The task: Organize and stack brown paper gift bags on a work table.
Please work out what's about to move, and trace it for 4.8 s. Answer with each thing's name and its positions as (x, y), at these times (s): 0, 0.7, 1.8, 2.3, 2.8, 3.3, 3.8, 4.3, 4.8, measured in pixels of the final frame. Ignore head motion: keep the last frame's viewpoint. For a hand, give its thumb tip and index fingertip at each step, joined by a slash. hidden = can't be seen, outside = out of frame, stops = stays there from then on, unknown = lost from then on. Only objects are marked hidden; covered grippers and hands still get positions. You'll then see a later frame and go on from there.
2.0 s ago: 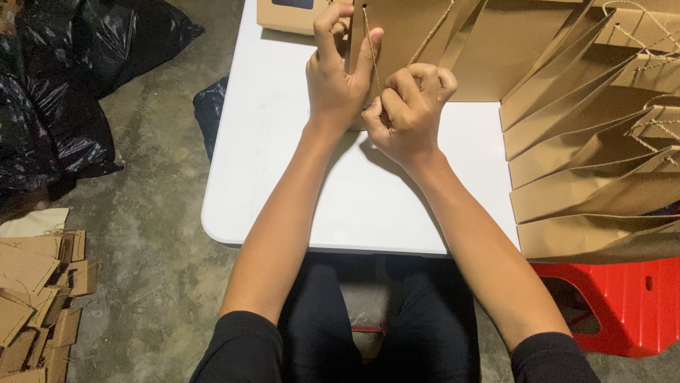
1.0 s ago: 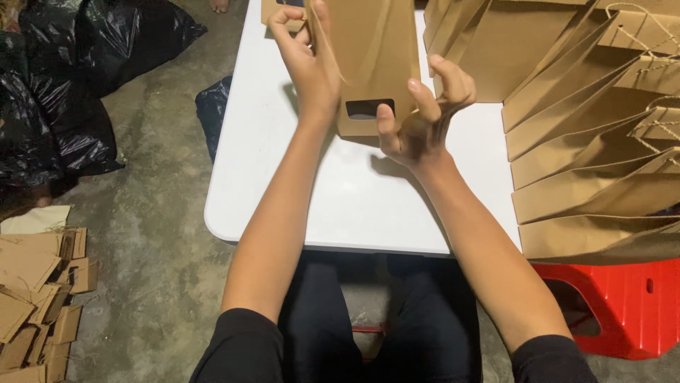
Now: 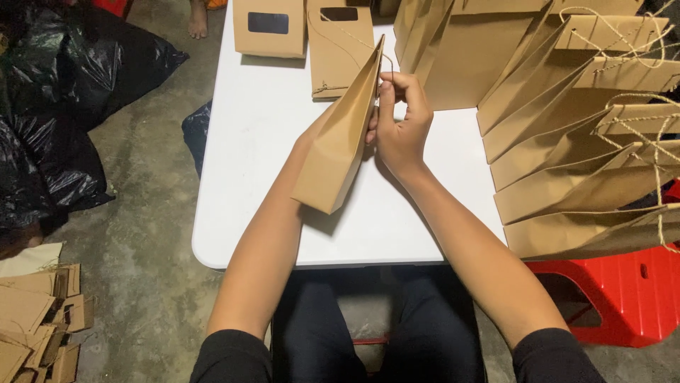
brown paper gift bag with window: (340, 138) (329, 127) (329, 126) (373, 173) (338, 156) (350, 174) (385, 217) (428, 236) (416, 235)
left hand: (365, 79)/(372, 104) (336, 99)/(364, 103) (342, 77)/(357, 81) (377, 88)/(369, 107) (376, 89)/(380, 110) (392, 103)/(398, 119) (430, 138)/(433, 167) (430, 173)/(462, 155) (426, 113)/(433, 182)
right hand: (387, 85)/(380, 83) (385, 88)/(363, 96) (354, 133)/(357, 140) (398, 85)/(399, 66) (378, 85)/(371, 83) (394, 80)/(391, 91) (414, 73)/(408, 81) (447, 65)/(411, 86) (472, 65)/(419, 86)

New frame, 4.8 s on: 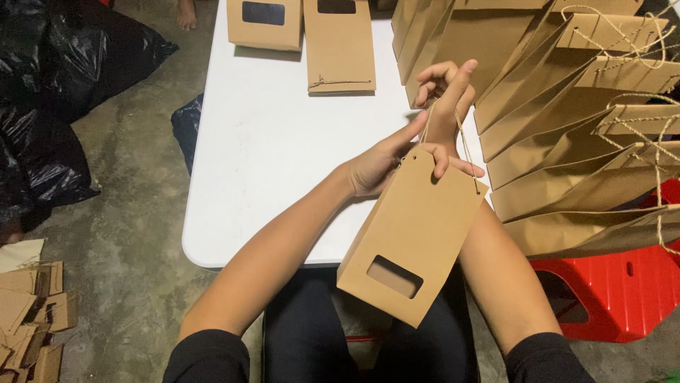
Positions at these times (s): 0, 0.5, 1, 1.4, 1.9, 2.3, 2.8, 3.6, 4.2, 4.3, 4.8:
brown paper gift bag with window: (414, 234) (416, 237) (415, 247) (422, 242) (410, 235) (378, 187) (326, 92) (337, 49) (314, 49) (319, 48) (338, 50)
left hand: (427, 111)/(433, 181) (445, 131)/(421, 183) (448, 149)/(451, 175) (455, 160)/(478, 159) (433, 142)/(462, 134) (386, 83)/(396, 87) (221, 74)/(247, 74) (317, 42)/(305, 24) (303, 65)/(271, 36) (299, 75)/(273, 36) (307, 32)/(310, 18)
right hand: (473, 63)/(418, 83) (443, 71)/(399, 99) (445, 74)/(403, 100) (437, 66)/(406, 96) (397, 87)/(373, 101) (383, 92)/(378, 91) (397, 85)/(369, 86) (414, 62)/(375, 75) (329, 146)/(363, 54) (328, 141)/(363, 49) (396, 96)/(346, 80)

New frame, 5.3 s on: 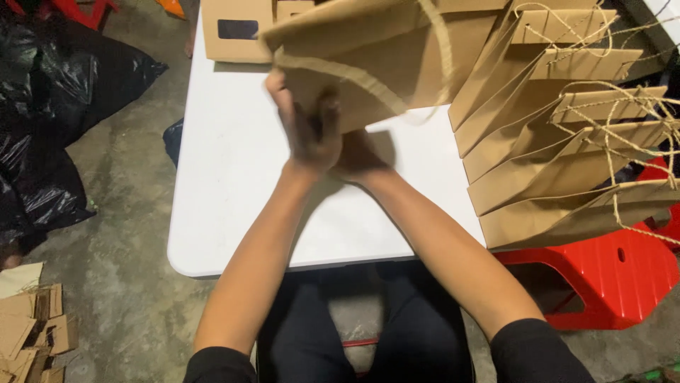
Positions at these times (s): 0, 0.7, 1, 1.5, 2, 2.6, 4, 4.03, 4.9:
brown paper gift bag with window: (361, 59) (434, 79) stops
brown paper gift bag with window: (297, 13) (297, 13) (297, 13) (297, 13) (297, 13) (303, 54) (309, 55) (309, 54) (308, 49)
left hand: (327, 97)/(288, 63) (400, 91)/(386, 63) (413, 99)/(392, 53) (424, 104)/(398, 50) (255, 57)/(254, 41) (268, 75)/(271, 74) (277, 93)/(279, 77) (278, 92)/(280, 76) (292, 94)/(275, 47)
right hand: (348, 110)/(343, 107) (287, 165)/(282, 134) (288, 168)/(282, 136) (289, 165)/(282, 139) (302, 141)/(299, 134) (300, 110)/(303, 105) (292, 111)/(305, 102) (296, 110)/(306, 102) (308, 87)/(299, 89)

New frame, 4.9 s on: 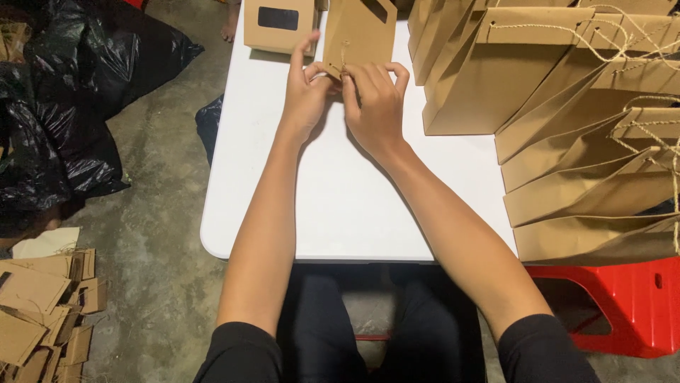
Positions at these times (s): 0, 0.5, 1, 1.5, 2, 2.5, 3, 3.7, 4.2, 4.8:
brown paper gift bag with window: (359, 35) (347, 29) (354, 38) (349, 42) (350, 42) (354, 41) (347, 42) (346, 37) (354, 39) (363, 33)
left hand: (333, 82)/(320, 32) (335, 55)/(328, 45) (329, 66)/(325, 40) (329, 59)/(294, 35) (322, 59)/(323, 71) (331, 60)/(321, 79) (350, 81)/(350, 88) (358, 94)/(366, 91) (378, 91)/(373, 97) (380, 93)/(358, 78)
right hand: (351, 75)/(342, 77) (339, 105)/(337, 118) (363, 102)/(336, 97) (350, 95)/(345, 80) (357, 76)/(377, 68) (359, 70)/(365, 87) (372, 70)/(372, 73) (381, 72)/(380, 83) (389, 71)/(382, 77) (400, 62)/(395, 68)

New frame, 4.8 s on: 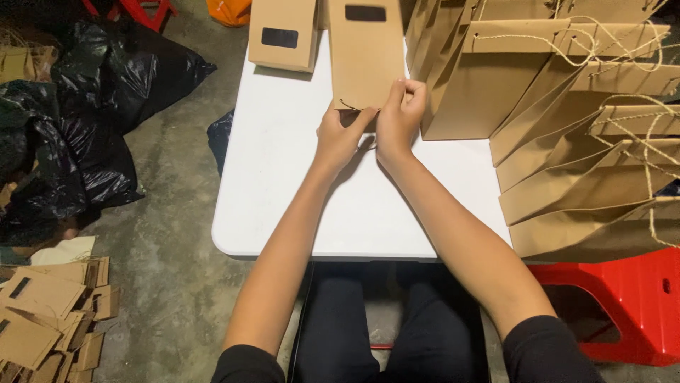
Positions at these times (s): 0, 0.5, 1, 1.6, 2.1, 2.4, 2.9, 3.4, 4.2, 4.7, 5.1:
brown paper gift bag with window: (368, 53) (299, 87) (320, 150) (315, 131) (320, 119) (320, 120) (315, 121) (307, 127) stops
left hand: (383, 108)/(363, 94) (345, 100)/(315, 69) (357, 122)/(333, 122) (351, 90)/(328, 100) (355, 74)/(340, 88) (359, 76)/(338, 88) (353, 75)/(328, 89) (350, 74)/(325, 101) (342, 75)/(319, 80) (341, 73)/(316, 85) (349, 79)/(324, 88)
right hand: (402, 79)/(398, 84) (354, 84)/(354, 86) (356, 86)/(351, 82) (351, 100)/(350, 97) (372, 89)/(363, 76) (382, 88)/(370, 75) (385, 74)/(380, 72) (365, 83)/(361, 95) (379, 80)/(383, 75) (391, 76)/(387, 69) (364, 80)/(364, 82)

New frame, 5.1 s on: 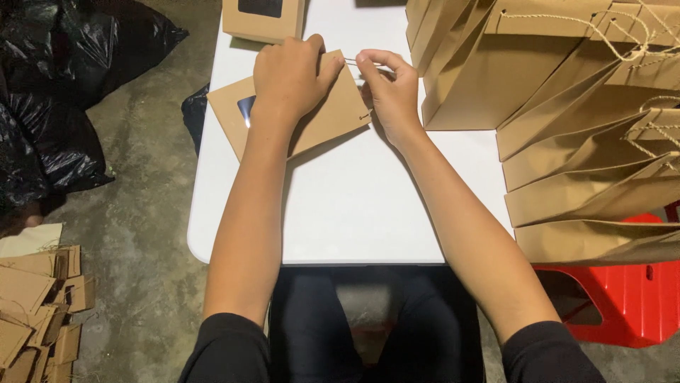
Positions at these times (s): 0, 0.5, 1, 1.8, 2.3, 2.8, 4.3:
left hand: (340, 55)/(312, 64) (345, 61)/(315, 71) (351, 65)/(325, 74) (365, 83)/(328, 65) (363, 97)/(329, 68) (357, 90)/(326, 61) (345, 93)/(327, 69)
right hand: (359, 56)/(357, 58) (360, 70)/(348, 57) (375, 74)/(390, 90) (386, 49)/(403, 82) (393, 40)/(403, 77) stops

